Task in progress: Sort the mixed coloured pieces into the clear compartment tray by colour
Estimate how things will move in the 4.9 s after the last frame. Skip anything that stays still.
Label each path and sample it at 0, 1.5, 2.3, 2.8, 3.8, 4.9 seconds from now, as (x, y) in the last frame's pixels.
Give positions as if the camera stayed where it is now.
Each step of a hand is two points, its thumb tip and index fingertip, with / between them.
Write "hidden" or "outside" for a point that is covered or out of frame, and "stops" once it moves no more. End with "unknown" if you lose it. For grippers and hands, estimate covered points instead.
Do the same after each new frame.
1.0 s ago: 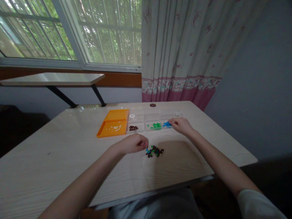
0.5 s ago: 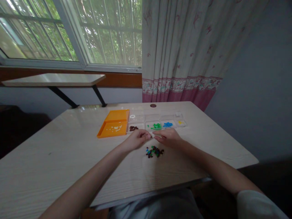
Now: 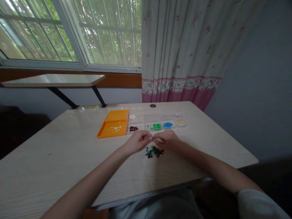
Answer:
small brown piece: (152, 138) (141, 126) (134, 124) hidden hidden hidden
small brown piece: hidden hidden (154, 148) (152, 146) (152, 138) (144, 125)
left hand: (152, 138)/(152, 141) (140, 128)/(141, 127) (133, 125)/(133, 125) (140, 133)/(142, 134) (151, 140)/(152, 139) (142, 128)/(142, 126)
right hand: (155, 140)/(154, 138) (157, 148)/(153, 148) (158, 150)/(154, 148) (155, 149)/(153, 147) (154, 140)/(154, 138) (164, 152)/(164, 150)

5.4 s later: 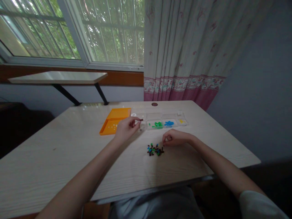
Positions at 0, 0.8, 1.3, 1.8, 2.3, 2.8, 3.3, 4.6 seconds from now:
small brown piece: (163, 145) (158, 133) (156, 134) (147, 126) (146, 125) (140, 122) hidden hidden
small brown piece: hidden hidden hidden hidden (161, 148) (160, 145) (157, 138) (148, 126)
left hand: (139, 123)/(139, 121) (155, 137)/(156, 135) (154, 136)/(155, 135) (146, 128)/(147, 127) (145, 127)/(145, 126) (139, 123)/(139, 122) (143, 130)/(145, 129) (146, 128)/(147, 127)
right hand: (166, 145)/(165, 145) (158, 133)/(159, 135) (156, 134)/(157, 137) (165, 148)/(162, 148) (165, 149)/(160, 149) (163, 145)/(161, 146) (159, 139)/(160, 139) (163, 147)/(159, 145)

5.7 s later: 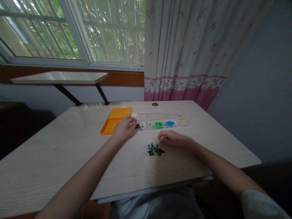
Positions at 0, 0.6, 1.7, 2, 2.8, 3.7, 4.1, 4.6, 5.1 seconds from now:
small white piece: (159, 140) (155, 135) (146, 126) (146, 125) (123, 120) hidden hidden hidden hidden
small brown piece: hidden hidden hidden (159, 147) (160, 144) (156, 135) (149, 126) (147, 124) (136, 120)
left hand: (136, 123)/(137, 123) (153, 137)/(154, 136) (144, 129)/(145, 127) (145, 129)/(146, 127) (122, 122)/(122, 122) (154, 137)/(155, 137) (147, 129)/(148, 128) (144, 127)/(146, 125) (134, 122)/(135, 121)
right hand: (161, 141)/(160, 141) (157, 135)/(157, 138) (161, 152)/(158, 148) (161, 151)/(159, 148) (159, 144)/(162, 146) (157, 135)/(157, 138) (160, 147)/(160, 146) (162, 150)/(159, 147) (163, 145)/(161, 145)

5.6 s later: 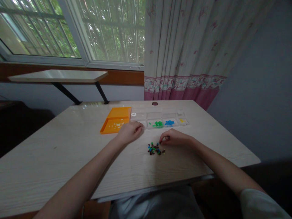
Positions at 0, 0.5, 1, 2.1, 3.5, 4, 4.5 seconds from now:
small brown piece: (160, 143) (157, 137) (155, 134) (137, 116) hidden hidden hidden
small brown piece: hidden hidden hidden (161, 145) (153, 131) (146, 121) (144, 120)
left hand: (141, 128)/(143, 128) (154, 139)/(156, 137) (152, 136)/(154, 135) (136, 120)/(136, 119) (150, 133)/(152, 131) (143, 124)/(143, 122) (142, 123)/(142, 121)
right hand: (163, 145)/(161, 143) (158, 138)/(159, 140) (160, 138)/(159, 138) (164, 147)/(161, 146) (161, 143)/(161, 141) (167, 150)/(164, 150) (167, 150)/(165, 151)

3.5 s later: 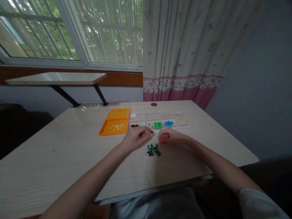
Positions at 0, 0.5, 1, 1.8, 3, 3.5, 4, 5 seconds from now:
small brown piece: (152, 132) (145, 123) (143, 122) hidden hidden hidden hidden hidden
small white piece: hidden hidden (163, 149) (159, 136) (145, 124) (144, 124) (120, 122) hidden
small white piece: hidden hidden hidden hidden hidden hidden (160, 146) (159, 139)
left hand: (149, 134)/(151, 133) (142, 126)/(142, 123) (141, 124)/(141, 122) (151, 136)/(152, 137) (143, 127)/(144, 126) (143, 125)/(143, 125) (119, 125)/(118, 125) (150, 138)/(152, 138)
right hand: (160, 144)/(161, 142) (166, 150)/(164, 151) (166, 151)/(165, 151) (158, 138)/(159, 138) (165, 159)/(162, 153) (163, 151)/(160, 151) (165, 145)/(161, 147) (160, 140)/(160, 140)

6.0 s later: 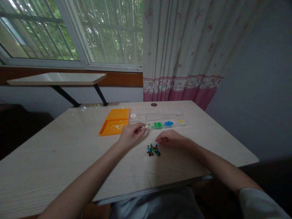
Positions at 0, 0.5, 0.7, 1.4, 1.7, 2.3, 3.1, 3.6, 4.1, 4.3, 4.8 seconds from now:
small white piece: (146, 126) (145, 125) (143, 123) (117, 120) hidden hidden hidden hidden hidden hidden hidden
small blue piece: (156, 145) (156, 145) (157, 145) (157, 143) (155, 136) (153, 137) (165, 124) (170, 119) hidden hidden hidden
small brown piece: hidden hidden hidden hidden hidden hidden (149, 146) (149, 142) (153, 136) stops
left hand: (145, 129)/(145, 127) (144, 128)/(145, 126) (139, 125)/(139, 122) (116, 122)/(116, 121) (146, 134)/(148, 133) (151, 138)/(153, 138) (146, 145)/(149, 148) (148, 141)/(149, 143) (152, 137)/(152, 138) (153, 138)/(153, 139) (154, 137)/(154, 137)
right hand: (160, 142)/(157, 142) (160, 144)/(156, 145) (160, 144)/(157, 145) (159, 142)/(157, 143) (156, 137)/(156, 136) (156, 138)/(155, 137) (166, 126)/(165, 125) (171, 120)/(170, 119) (156, 138)/(155, 137) (156, 140)/(155, 139) (157, 137)/(156, 137)

